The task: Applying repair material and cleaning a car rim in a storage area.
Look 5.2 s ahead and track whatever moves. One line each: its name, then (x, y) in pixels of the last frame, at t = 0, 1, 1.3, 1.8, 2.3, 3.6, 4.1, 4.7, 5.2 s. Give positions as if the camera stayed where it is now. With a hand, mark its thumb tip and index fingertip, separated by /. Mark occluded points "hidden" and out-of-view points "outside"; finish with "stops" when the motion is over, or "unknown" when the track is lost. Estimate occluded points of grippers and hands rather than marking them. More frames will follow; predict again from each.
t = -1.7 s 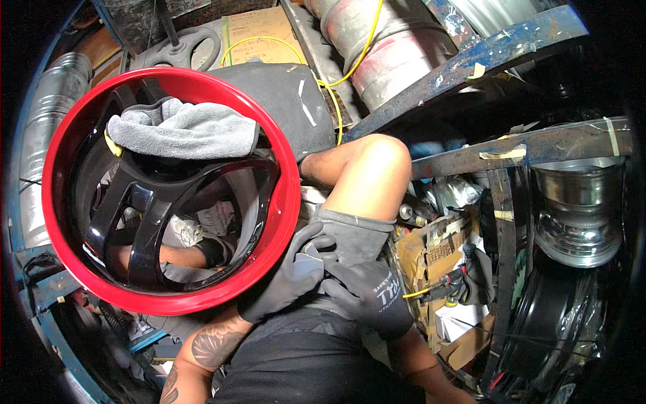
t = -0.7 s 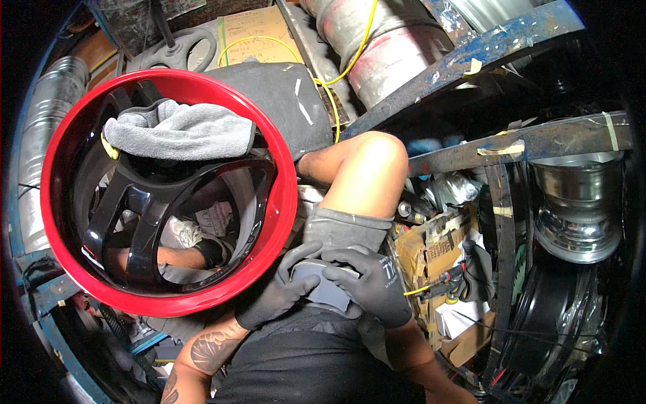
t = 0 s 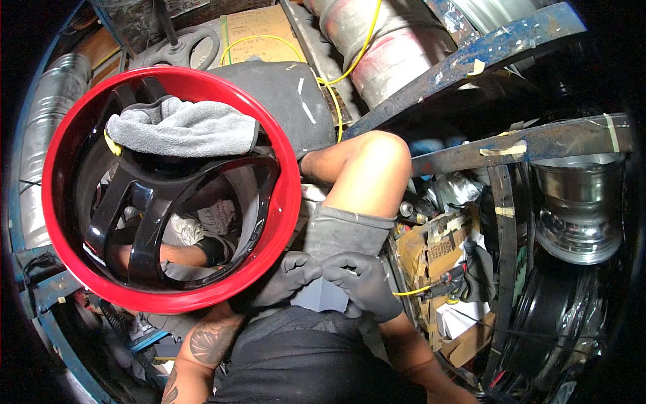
small gray sandpaper piece with yellow backing: (321, 295) (385, 270) (316, 280) (313, 275) (316, 269) (392, 172) (279, 112) (156, 91) (145, 16)
folded gray sandpaper sheet: hidden (318, 275) (301, 288) (297, 285) (301, 285) hidden hidden hidden hidden
left hand: (323, 271)/(311, 282) (317, 251)/(313, 254) (314, 265)/(322, 248) (295, 243)/(327, 244) (291, 244)/(327, 246) (141, 320)/(139, 312) (145, 316)/(141, 312) (120, 324)/(110, 326) (127, 18)/(133, 2)
right hand: (326, 275)/(323, 272) (393, 248)/(390, 244) (324, 265)/(322, 254) (312, 294)/(320, 239) (314, 291)/(317, 241) (373, 193)/(400, 126) (258, 139)/(264, 77) (160, 106)/(149, 82) (143, 24)/(139, 16)

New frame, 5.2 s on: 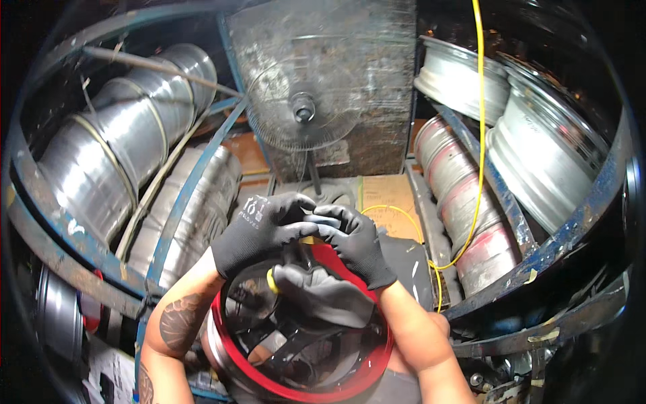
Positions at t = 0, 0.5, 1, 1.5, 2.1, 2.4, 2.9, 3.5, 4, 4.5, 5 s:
small gray sandpaper piece with yellow backing: (320, 223) (342, 220) (335, 230) (338, 240) (339, 248) (338, 245) (338, 245) (338, 246) (341, 245) (337, 239) (345, 247)
left hand: (311, 228)/(312, 209) (334, 209)/(338, 201) (327, 225)/(334, 207) (330, 231)/(341, 211) (322, 243)/(343, 217) (322, 242)/(340, 216) (335, 231)/(337, 224) (336, 232)/(339, 222) (339, 229)/(340, 220) (336, 224)/(338, 218) (341, 231)/(343, 227)
right hand: (317, 226)/(313, 213) (354, 223)/(354, 205) (347, 225)/(340, 215) (347, 231)/(344, 221) (347, 230)/(345, 221) (348, 232)/(345, 220) (348, 233)/(346, 223) (348, 234)/(346, 221) (349, 229)/(346, 219) (348, 229)/(341, 223) (351, 230)/(352, 222)

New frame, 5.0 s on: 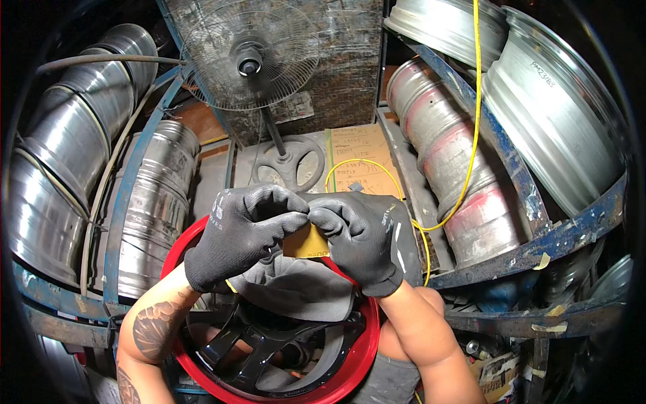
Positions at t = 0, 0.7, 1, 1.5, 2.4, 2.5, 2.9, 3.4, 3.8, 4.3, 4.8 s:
small gray sandpaper piece with yellow backing: (306, 240) (300, 232) (302, 223) (311, 214) (295, 206) (300, 206) (292, 208) (296, 218) (300, 220) (268, 293) (244, 351)
left hand: (297, 220)/(300, 213) (295, 217)/(290, 213) (293, 218)/(287, 208) (291, 207)/(284, 211) (297, 215)/(299, 208) (300, 217)/(301, 204) (295, 220)/(293, 213) (292, 231)/(292, 214) (298, 229)/(294, 221) (269, 293)/(264, 269) (140, 305)/(121, 250)
right hand: (310, 217)/(312, 205) (310, 219)/(309, 203) (305, 215)/(304, 211) (308, 222)/(304, 205) (313, 217)/(308, 207) (313, 217)/(309, 207) (306, 226)/(306, 208) (308, 230)/(304, 217) (313, 236)/(313, 222) (309, 275)/(312, 262) (257, 357)/(250, 351)

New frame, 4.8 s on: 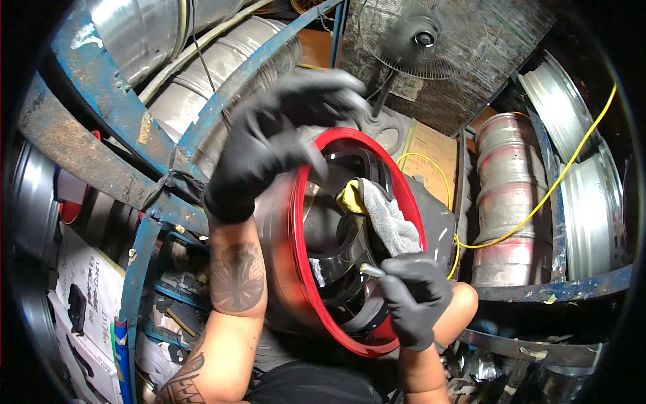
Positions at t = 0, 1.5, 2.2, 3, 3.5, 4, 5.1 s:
small gray sandpaper piece with yellow backing: (372, 271) hidden hidden (362, 303) (378, 305) (353, 290) (319, 287)
left hand: (328, 168)/(355, 96) (305, 153)/(311, 150) (309, 153)/(315, 151) (277, 251)/(260, 265) (315, 394)/(276, 379) (167, 299)/(187, 305) (293, 132)/(302, 144)
right hand: (382, 280)/(388, 270) (330, 312)/(330, 298) (334, 315)/(333, 302) (365, 312)/(374, 306) (379, 320)/(390, 311) (353, 306)/(364, 298) (333, 315)/(328, 292)

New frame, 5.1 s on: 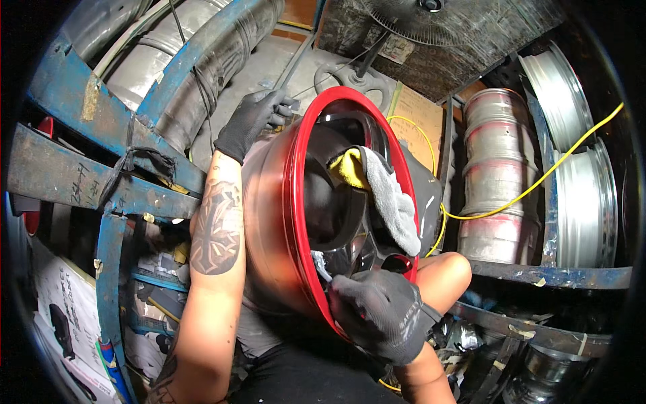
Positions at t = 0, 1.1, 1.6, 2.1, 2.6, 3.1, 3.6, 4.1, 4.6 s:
small gray sandpaper piece with yellow backing: (325, 275) (351, 282) (330, 275) (327, 271) (325, 277) (417, 251) (371, 290) (375, 256) (361, 264)
left hand: (284, 90)/(292, 104) (300, 100)/(307, 106) (298, 105)/(304, 107) (298, 105)/(303, 107) (295, 105)/(301, 107) (281, 73)/(298, 79) (373, 285)/(368, 268) (355, 280)/(352, 273) (366, 278)/(368, 248)
right hand: (341, 303)/(338, 282) (362, 293)/(367, 291) (338, 289)/(348, 285) (335, 293)/(342, 284) (337, 291)/(345, 287) (417, 265)/(421, 258) (388, 301)/(399, 279) (363, 278)/(369, 234) (363, 290)/(373, 255)

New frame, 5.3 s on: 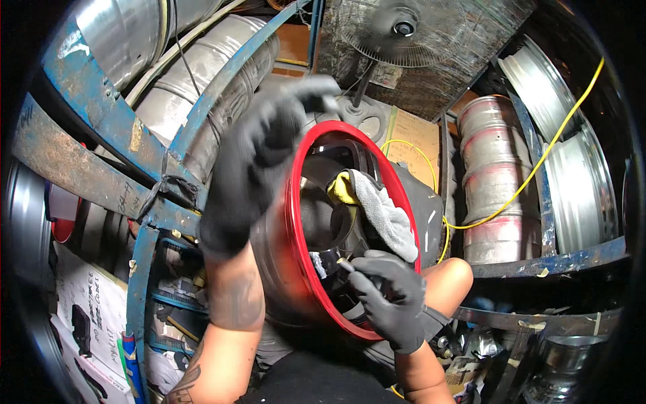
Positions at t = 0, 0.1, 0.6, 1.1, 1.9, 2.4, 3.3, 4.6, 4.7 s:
small gray sandpaper piece with yellow backing: (345, 265) (334, 273) (323, 275) (318, 274) (321, 277) (316, 274) (321, 281) stops
left hand: (303, 117)/(324, 104) (264, 73)/(287, 65) (289, 138)/(293, 139) (296, 149)/(298, 148) (296, 149)/(299, 147) (294, 152)/(299, 147) (294, 148)/(299, 145) stops
right hand: (355, 279)/(360, 266) (346, 284)/(350, 270) (332, 299)/(334, 280) (331, 302)/(328, 279) (329, 295)/(332, 282) (328, 295)/(331, 282) (342, 313)/(324, 287) (340, 310)/(323, 289) (340, 308)/(322, 287)

